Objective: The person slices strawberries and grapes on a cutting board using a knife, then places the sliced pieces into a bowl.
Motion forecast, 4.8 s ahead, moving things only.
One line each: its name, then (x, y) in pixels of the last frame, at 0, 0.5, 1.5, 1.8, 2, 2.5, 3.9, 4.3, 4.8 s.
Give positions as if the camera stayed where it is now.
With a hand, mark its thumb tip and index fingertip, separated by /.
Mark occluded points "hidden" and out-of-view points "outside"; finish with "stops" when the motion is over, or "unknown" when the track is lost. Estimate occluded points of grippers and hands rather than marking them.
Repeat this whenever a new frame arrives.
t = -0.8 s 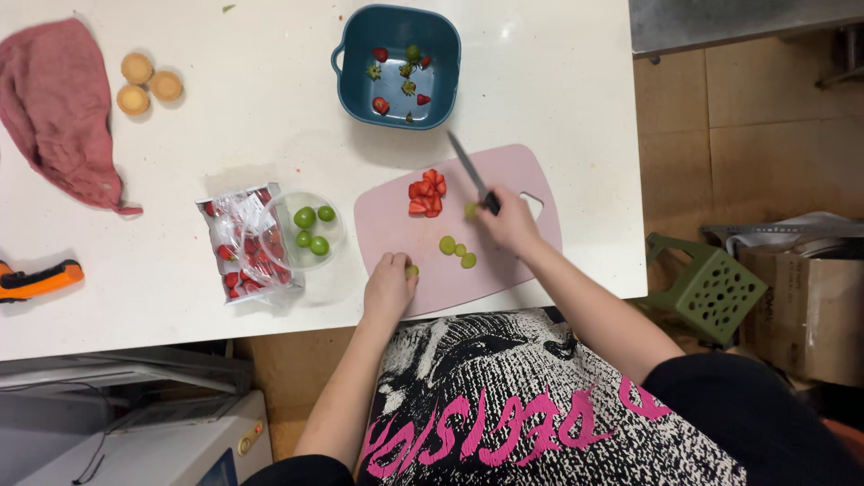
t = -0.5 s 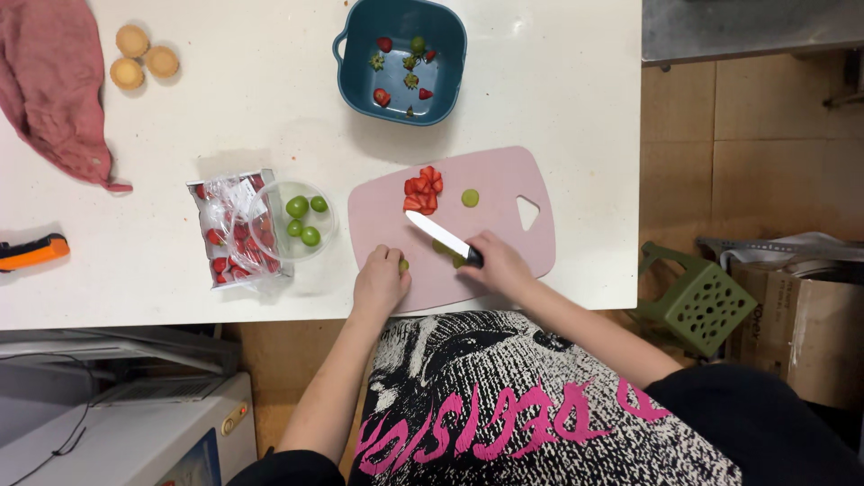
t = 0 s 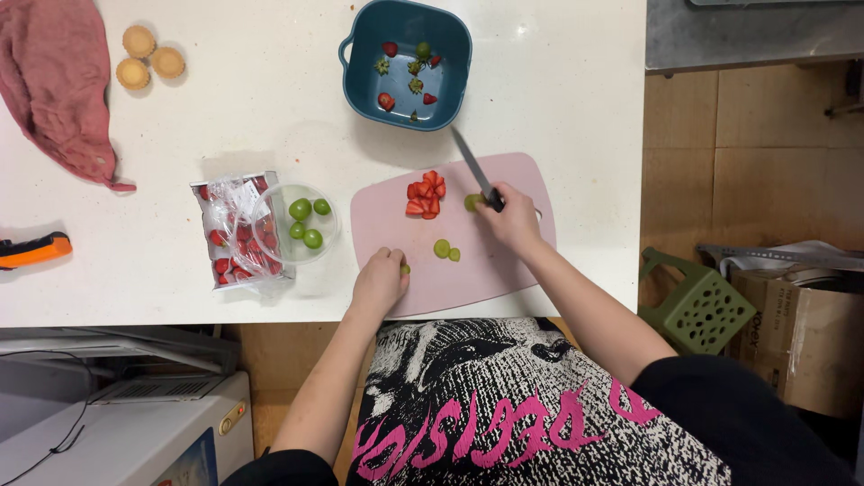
black-handled knife: (478, 170) (450, 209) (505, 180) (503, 220) (489, 236) (476, 256) (416, 267) (453, 273) (422, 235)
whole green grape: (301, 209) (301, 209) (301, 209) (301, 209) hidden hidden (402, 251) stops
green grape slice: (441, 248) (437, 241) (473, 207) (482, 196) stops
left hand: (403, 273)/(400, 264) (409, 266)/(405, 259) (425, 229)/(422, 221) (303, 222)/(295, 206) (324, 210)/(326, 202) (331, 197)/(330, 189) (407, 264)/(396, 247) stops
right hand: (478, 205)/(489, 201) (448, 245)/(460, 230) (486, 201)/(497, 198) (486, 236)/(492, 233) (470, 248)/(477, 248) (453, 269)/(461, 269) (427, 295)/(426, 280) (450, 304)/(452, 297) (425, 265)/(434, 258)

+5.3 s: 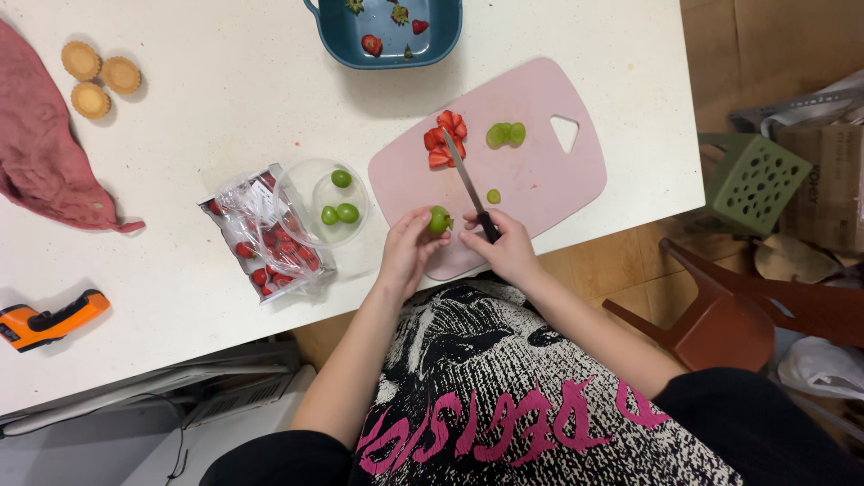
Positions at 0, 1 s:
black-handled knife: (470, 186) (486, 202)
small grape stem-end piece: (465, 215) (482, 198)
left hand: (423, 216)/(436, 212) (451, 228)/(438, 205)
right hand: (463, 235)/(468, 220) (494, 235)/(490, 227)

